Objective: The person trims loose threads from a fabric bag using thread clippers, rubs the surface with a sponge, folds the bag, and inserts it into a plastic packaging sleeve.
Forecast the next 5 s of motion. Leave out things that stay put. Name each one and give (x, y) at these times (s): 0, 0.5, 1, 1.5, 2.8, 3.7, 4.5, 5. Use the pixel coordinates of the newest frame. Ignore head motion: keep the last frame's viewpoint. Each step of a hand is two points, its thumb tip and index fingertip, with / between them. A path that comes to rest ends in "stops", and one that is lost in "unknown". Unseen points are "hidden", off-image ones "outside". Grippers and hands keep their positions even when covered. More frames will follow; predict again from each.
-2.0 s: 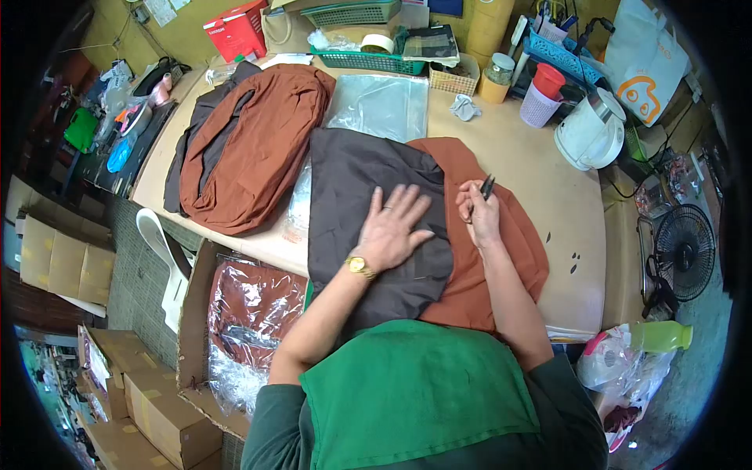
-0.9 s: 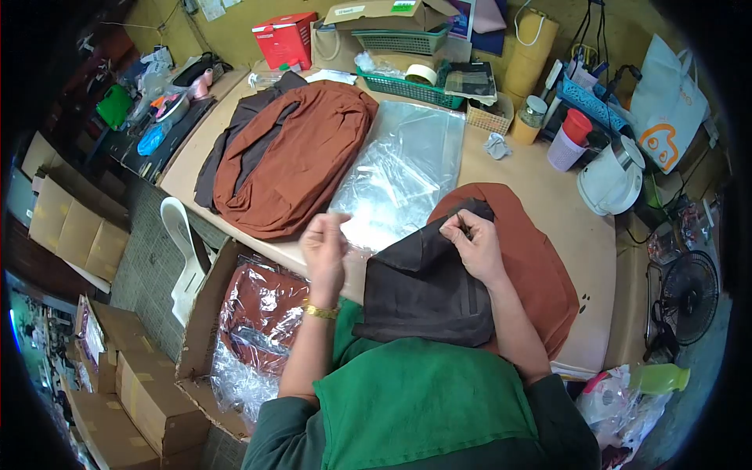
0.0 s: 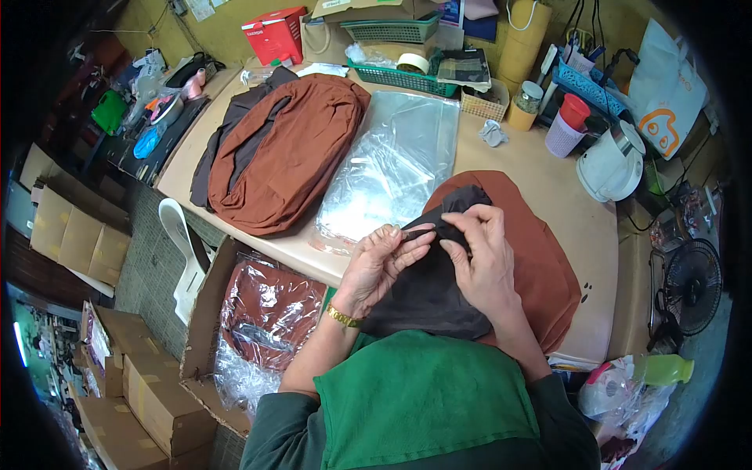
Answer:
rust-brown fabric bag with dark lining: (476, 258) (476, 261) (470, 261) (481, 257) (494, 241) (501, 225) stops
black thread clippers: (451, 233) (430, 237) (475, 219) (552, 193) hidden (430, 236) (432, 244) (441, 243)
left hand: (395, 227)/(405, 236) (408, 229)/(409, 246) (327, 196)/(349, 201) (325, 226)/(334, 241) (349, 225)/(351, 242) (405, 270)/(402, 272) (401, 276)/(394, 279) (403, 269)/(396, 275)
right hand: (444, 245)/(453, 219) (438, 244)/(445, 244) (455, 216)/(456, 223) (537, 178)/(535, 186) (518, 229)/(511, 203) (422, 238)/(418, 219) (424, 243)/(427, 238) (426, 236)/(433, 235)

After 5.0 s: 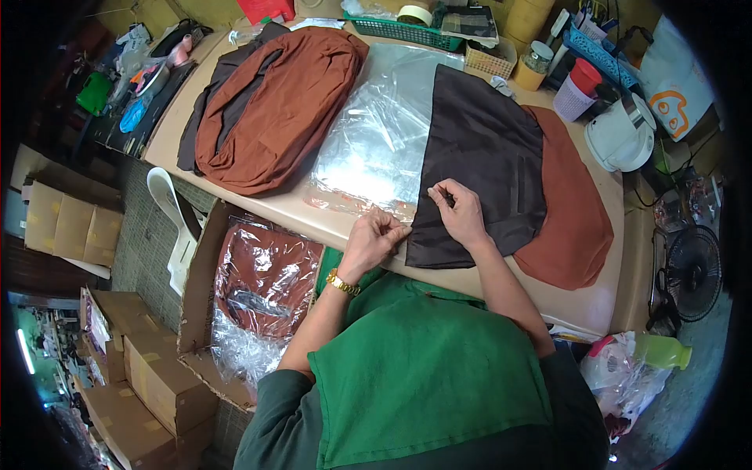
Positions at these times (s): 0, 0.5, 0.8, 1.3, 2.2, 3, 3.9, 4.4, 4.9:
black thread clippers: (448, 199) (434, 210) (424, 221) (422, 219) (430, 202) (463, 187) (408, 219) (406, 223) (411, 218)
left hand: (407, 227)/(399, 233) (390, 212)/(394, 220) (393, 212)/(396, 220) (397, 215)/(401, 224) (392, 215)/(395, 222) (404, 227)/(399, 232) (395, 218)/(398, 225) (387, 219)/(381, 222) (378, 215)/(375, 222)
right hand: (431, 191)/(438, 191) (434, 218)/(436, 198) (430, 229)/(431, 211) (425, 226)/(428, 210) (424, 207)/(435, 185) (446, 185)/(461, 170) (417, 226)/(420, 212) (411, 228)/(416, 214) (412, 224)/(414, 209)

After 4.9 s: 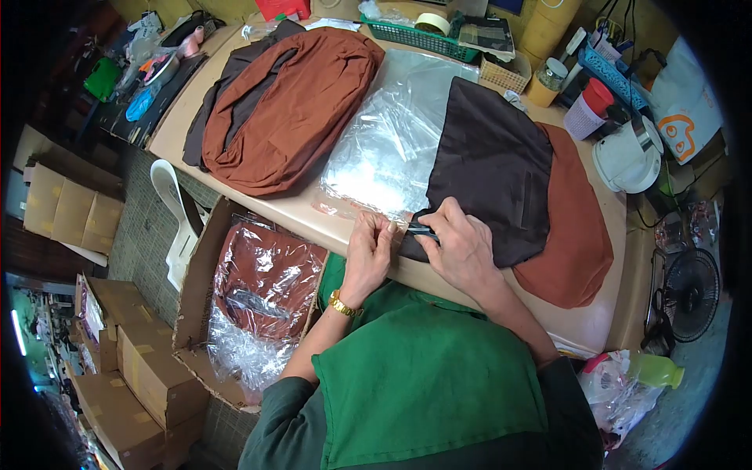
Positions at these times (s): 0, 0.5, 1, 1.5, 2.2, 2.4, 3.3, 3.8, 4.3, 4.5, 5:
rust-brown fabric bag with dark lining: (517, 195) (514, 196) (524, 196) (523, 195) (524, 197) (524, 195) (529, 189) (534, 188) (539, 191) (540, 192) (529, 191)
black thread clippers: (422, 231) (440, 217) (475, 204) (465, 214) (437, 244) (436, 241) (478, 197) (478, 210) (481, 227) (474, 230) (479, 219)
left hand: (388, 225)/(384, 233) (383, 214)/(377, 226) (416, 251)/(409, 250) (400, 228)/(410, 234) (404, 231)/(416, 236) (405, 232)/(416, 237) (425, 254)/(419, 247) (404, 255)/(397, 254) (426, 213)/(430, 212) (437, 230)/(441, 224) (401, 222)/(413, 229)
right hand: (422, 237)/(426, 223) (433, 225)/(439, 207) (463, 200)/(473, 194) (457, 217)/(463, 201) (437, 249)/(448, 240) (440, 249)/(448, 240) (466, 196)/(473, 184) (456, 205)/(465, 211) (457, 215)/(468, 221) (453, 219)/(463, 223) (468, 212)/(475, 206)

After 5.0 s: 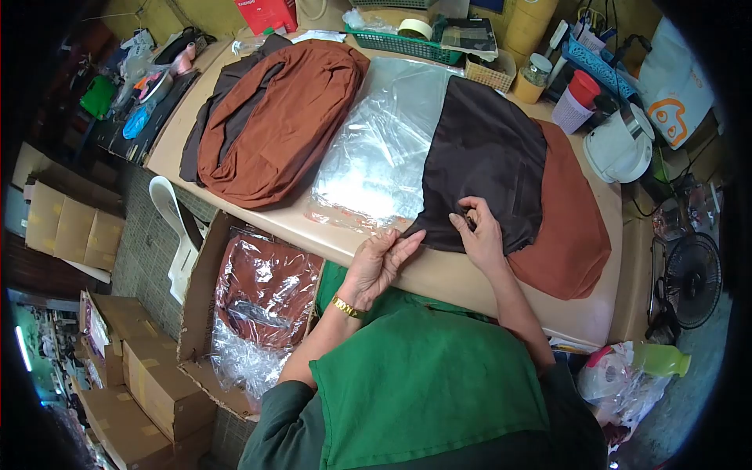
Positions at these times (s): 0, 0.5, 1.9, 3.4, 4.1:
black thread clippers: (468, 220) (438, 231) (467, 222) (469, 223) (444, 235)
left hand: (390, 227)/(402, 233) (396, 230)/(408, 236) (417, 240)/(405, 244) (404, 236)/(398, 238) (419, 256)/(415, 245)
right hand: (456, 213)/(464, 206) (437, 239)/(442, 222) (459, 221)/(468, 215) (461, 222)/(469, 217) (428, 237)/(434, 225)

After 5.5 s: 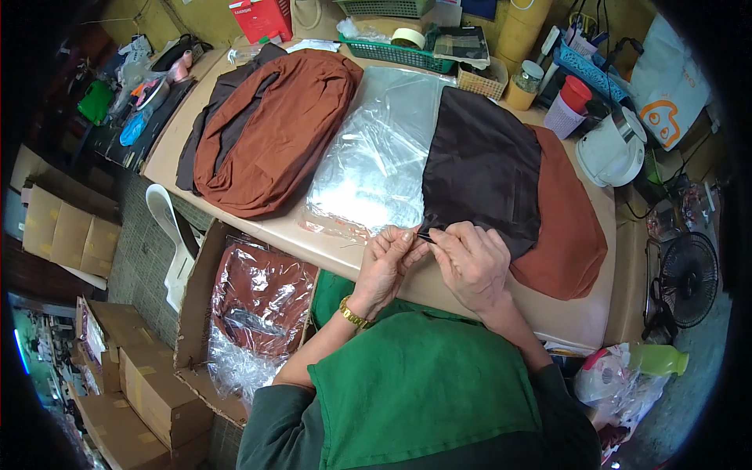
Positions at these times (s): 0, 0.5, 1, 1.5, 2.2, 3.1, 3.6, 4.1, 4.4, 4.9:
rust-brown fabric bag with dark lining: (512, 192) (511, 192) (487, 217) (479, 230) (483, 236) (399, 125) (406, 196) (386, 185) (403, 192) (408, 206)
black thread clippers: (430, 239) (457, 228) (499, 237) (533, 245) (417, 137) (491, 149) (522, 156) (521, 163) stops
left hand: (403, 232)/(413, 234) (385, 242)/(395, 245) (391, 255)/(378, 241) (328, 242)/(318, 244) (377, 296)/(366, 284) (302, 319)/(307, 280) (456, 311)/(450, 303) (452, 244)/(449, 247) (381, 196)/(386, 186) (431, 250)/(438, 235)
right hand: (438, 244)/(438, 233) (454, 231)/(460, 217) (461, 266)/(462, 249) (519, 249)/(512, 250) (406, 148)/(415, 135) unknown

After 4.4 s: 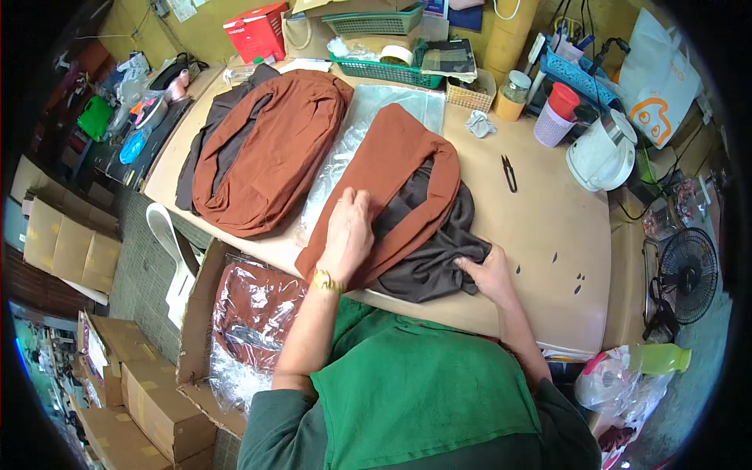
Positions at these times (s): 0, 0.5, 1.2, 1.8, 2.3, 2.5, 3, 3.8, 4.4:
rust-brown fabric bag with dark lining: (394, 209) (396, 224) (405, 207) (442, 221) (439, 228) (426, 235) (421, 206) (421, 226) (412, 226)
left hand: (371, 215)/(376, 205) (421, 265)/(428, 250) (451, 293)/(465, 249) (416, 253)/(404, 231) (420, 219)/(412, 209) (421, 241)/(410, 225) (459, 230)/(449, 207) (366, 184)/(354, 181) (395, 239)/(385, 213)
right hand: (456, 261)/(456, 248) (436, 258)/(443, 216) (447, 251)/(463, 207) (461, 255)/(452, 249) (445, 261)/(437, 251) (432, 269)/(423, 260) (434, 273)/(424, 255) (445, 242)/(428, 232) (527, 223)/(510, 219)

